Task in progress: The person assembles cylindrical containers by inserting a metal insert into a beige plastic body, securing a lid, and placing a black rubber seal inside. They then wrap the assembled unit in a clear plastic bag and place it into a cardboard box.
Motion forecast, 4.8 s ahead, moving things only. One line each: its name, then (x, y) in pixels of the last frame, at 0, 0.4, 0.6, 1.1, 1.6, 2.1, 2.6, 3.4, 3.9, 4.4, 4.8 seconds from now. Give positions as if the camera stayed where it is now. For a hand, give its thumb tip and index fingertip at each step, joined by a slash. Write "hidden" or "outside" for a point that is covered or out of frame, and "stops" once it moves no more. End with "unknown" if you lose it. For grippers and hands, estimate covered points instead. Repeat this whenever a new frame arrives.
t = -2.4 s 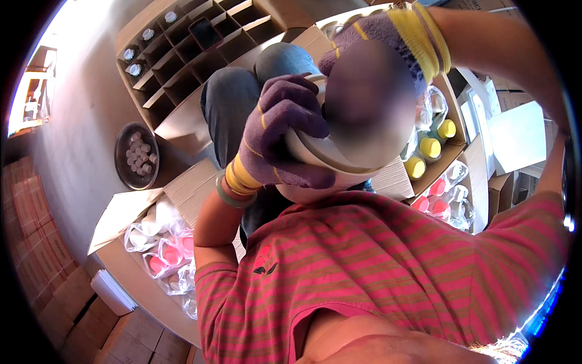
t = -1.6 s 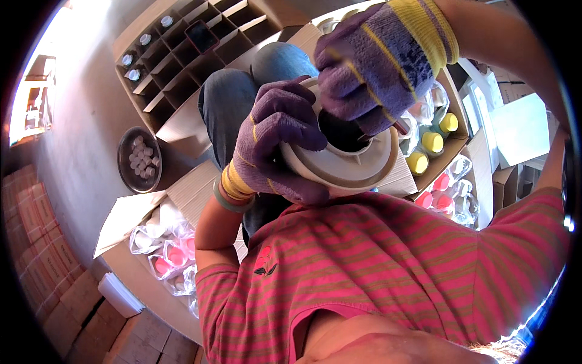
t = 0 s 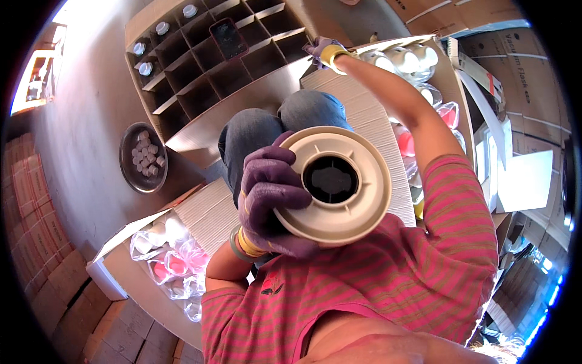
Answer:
beige vacuum flask: (331, 189) (324, 188) (309, 198) (259, 225) (316, 189) (308, 185) (308, 185) (289, 174) (296, 170) (295, 164) (305, 164)
clear plastic bag: hidden hidden hidden (305, 175) (346, 45) (233, 39) (210, 91) (258, 71) (297, 159) (294, 158) (304, 156)
small T-shaped metal tool: (310, 44) (306, 55) stops
left hand: (323, 249)/(304, 193) (321, 249)/(296, 195) (274, 263)/(272, 209) (150, 239)/(166, 248) (263, 142)/(267, 130) (188, 40)/(176, 31) (221, 102)/(175, 107) (206, 127)/(206, 106) (282, 248)/(285, 235) (301, 245)/(275, 222) (305, 240)/(281, 222)
right hand: (304, 47)/(311, 50) (304, 51)/(312, 38) (341, 90)/(340, 81) (332, 206)/(323, 198) (373, 27)/(371, 23) (342, 21)/(351, 16) (313, 55)/(306, 39) (311, 100)/(315, 74) (359, 208)/(354, 198) (340, 216)/(342, 197) (342, 213)/(343, 194)

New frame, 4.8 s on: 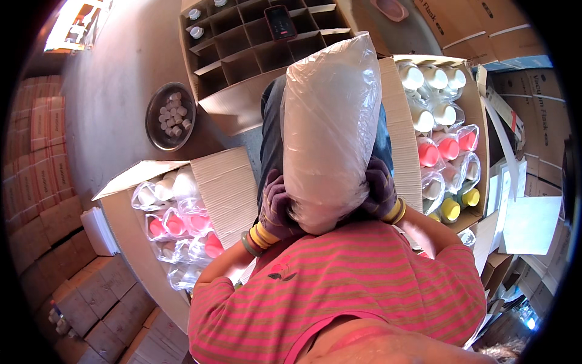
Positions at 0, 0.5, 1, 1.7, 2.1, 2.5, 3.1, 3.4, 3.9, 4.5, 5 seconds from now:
beige vacuum flask: (329, 144) (330, 143) (330, 143) (330, 143) (330, 143) (317, 120) (312, 98) (400, 98) (482, 111) (463, 111) (463, 111)
clear plastic bag: (331, 132) (332, 131) (332, 131) (331, 131) (332, 131) (317, 108) (302, 87) (379, 99) (478, 111) (456, 109) (456, 109)
right hand: (357, 196)/(362, 175) (356, 198)/(362, 176) (356, 198)/(362, 176) (355, 198)/(361, 175) (355, 198)/(361, 176) (327, 178)/(342, 145) (315, 134)/(332, 108) (400, 111)/(408, 95) (487, 121)/(491, 121) (433, 106)/(446, 99) (318, 55)/(313, 44)

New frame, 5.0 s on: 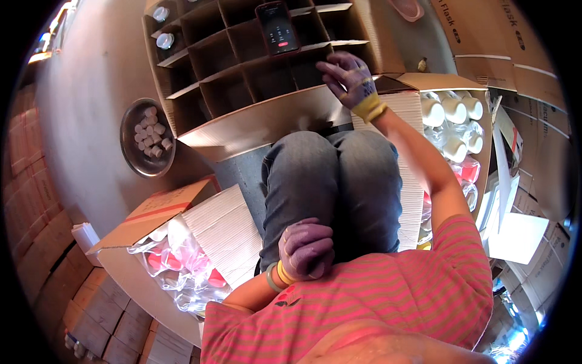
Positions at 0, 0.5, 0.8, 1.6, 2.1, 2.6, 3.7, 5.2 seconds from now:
beige vacuum flask body with handle: (453, 148) (453, 148) (453, 148) (453, 148) (446, 141) (481, 170) (357, 259) (334, 248)
beige cup-shaped flask cap: (457, 150) (457, 150) (457, 150) (457, 150) (454, 145) (503, 173) (400, 266) hidden
clear plastic bag: (451, 146) (451, 146) (451, 146) (451, 146) (447, 143) (483, 193) (354, 266) hidden
left hand: (330, 247)/(330, 243) (321, 253)/(321, 248) (325, 249)/(325, 247) (318, 237)/(319, 229) (318, 233)/(320, 227) (342, 259)/(333, 226) (326, 207)/(326, 178) (294, 246)/(315, 225)
right hand: (327, 79)/(321, 64) (293, 58)/(288, 40) (356, 72)/(361, 56) (444, 148)/(448, 144) (440, 148)/(445, 146) (474, 167)/(491, 161) (399, 333)/(419, 330) (374, 302)/(370, 271)

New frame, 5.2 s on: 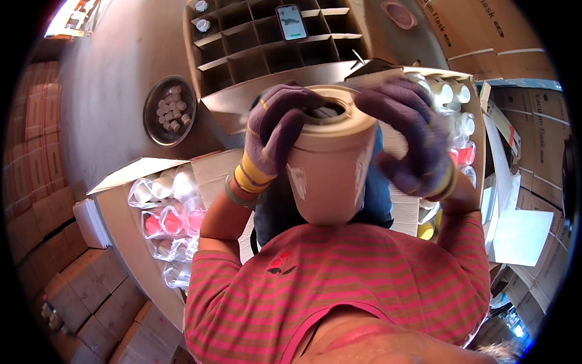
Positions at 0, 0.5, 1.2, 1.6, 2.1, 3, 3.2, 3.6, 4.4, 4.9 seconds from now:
beige vacuum flask body with handle: (329, 159) (333, 156) (330, 179) (330, 174) (338, 158) stops
round beige base lid with black center: (329, 109) (334, 112) (324, 134) (326, 127) (326, 118) (290, 65) (262, 58) (240, 56) (246, 57) (247, 49)
left hand: (291, 108)/(310, 100) (273, 107)/(298, 78) (305, 106)/(324, 84) (249, 146)/(257, 71) (318, 272)/(352, 205) (244, 58)/(248, 42) (226, 63)/(235, 56) (223, 59)/(223, 57) (225, 61)/(231, 63) (216, 26)/(200, 24)
right hand: (369, 171)/(357, 127) (401, 115)/(357, 84) (352, 156)/(329, 116) (413, 96)/(389, 62) (398, 113)/(373, 71) (340, 29)/(312, 22) (279, 63)/(270, 29) (254, 61)/(254, 46) (246, 66)/(247, 50) (256, 64)/(256, 57)

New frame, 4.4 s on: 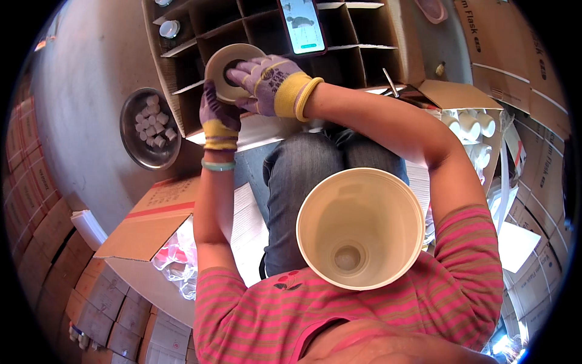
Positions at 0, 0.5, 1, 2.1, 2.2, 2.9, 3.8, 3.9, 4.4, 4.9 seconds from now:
beige vacuum flask body with handle: (360, 228) (360, 228) (360, 228) (352, 245) (352, 245) (359, 238) (398, 231) (398, 227) (408, 222) (413, 244)
shiny silver flask liner: (169, 29) (170, 30) (171, 30) (396, 287) (398, 290) (385, 299) hidden hidden hidden hidden
left hand: (207, 85)/(215, 79) (189, 19)/(166, 19) (181, 30)/(155, 32) (339, 291)/(335, 274) (341, 291)/(339, 273) (364, 279)/(341, 255) (335, 310)/(332, 297) (337, 294)/(326, 293) (376, 327)/(373, 308) (389, 338)/(404, 357)
right hand: (239, 102)/(236, 71) (253, 103)/(251, 82) (261, 114)/(260, 90) (423, 274)/(435, 220) (428, 276)/(441, 222) (393, 249)/(398, 204) (452, 250)/(444, 229) (448, 246)/(439, 228) (453, 236)/(441, 221) (441, 227)/(422, 221)

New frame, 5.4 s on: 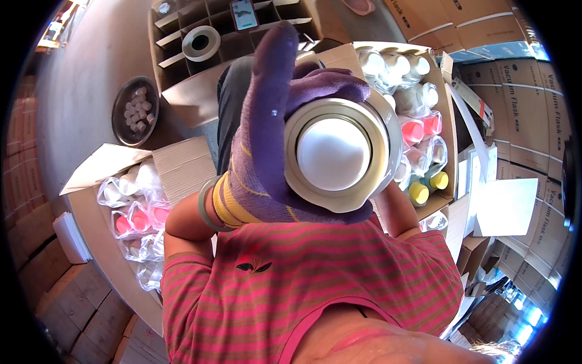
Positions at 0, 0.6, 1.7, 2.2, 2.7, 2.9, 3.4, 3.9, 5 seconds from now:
beige vacuum flask body with handle: (346, 150) (328, 148) (366, 108) (317, 126) (287, 117) (296, 117) (296, 117) (292, 126) (300, 140)
round beige base lid with black center: (201, 43) (201, 43) (201, 43) (201, 43) (202, 45) (200, 43) outside (283, 52) (289, 71)
left hand: (343, 214)/(298, 54) (306, 230)/(315, 74) (238, 152)/(193, 102) (283, 189)/(272, 158) (210, 52)/(202, 37) (218, 52)/(203, 32) (167, 12)/outside (237, 37)/(280, 45) (241, 39)/(254, 29)
right hand: (378, 111)/(343, 101) (384, 118)/(344, 110) (427, 136)/(414, 122) (340, 146)/(327, 95) (281, 111)/(278, 68) (283, 30)/(271, 16) outside (332, 84)/(305, 50) (327, 74)/(316, 75)

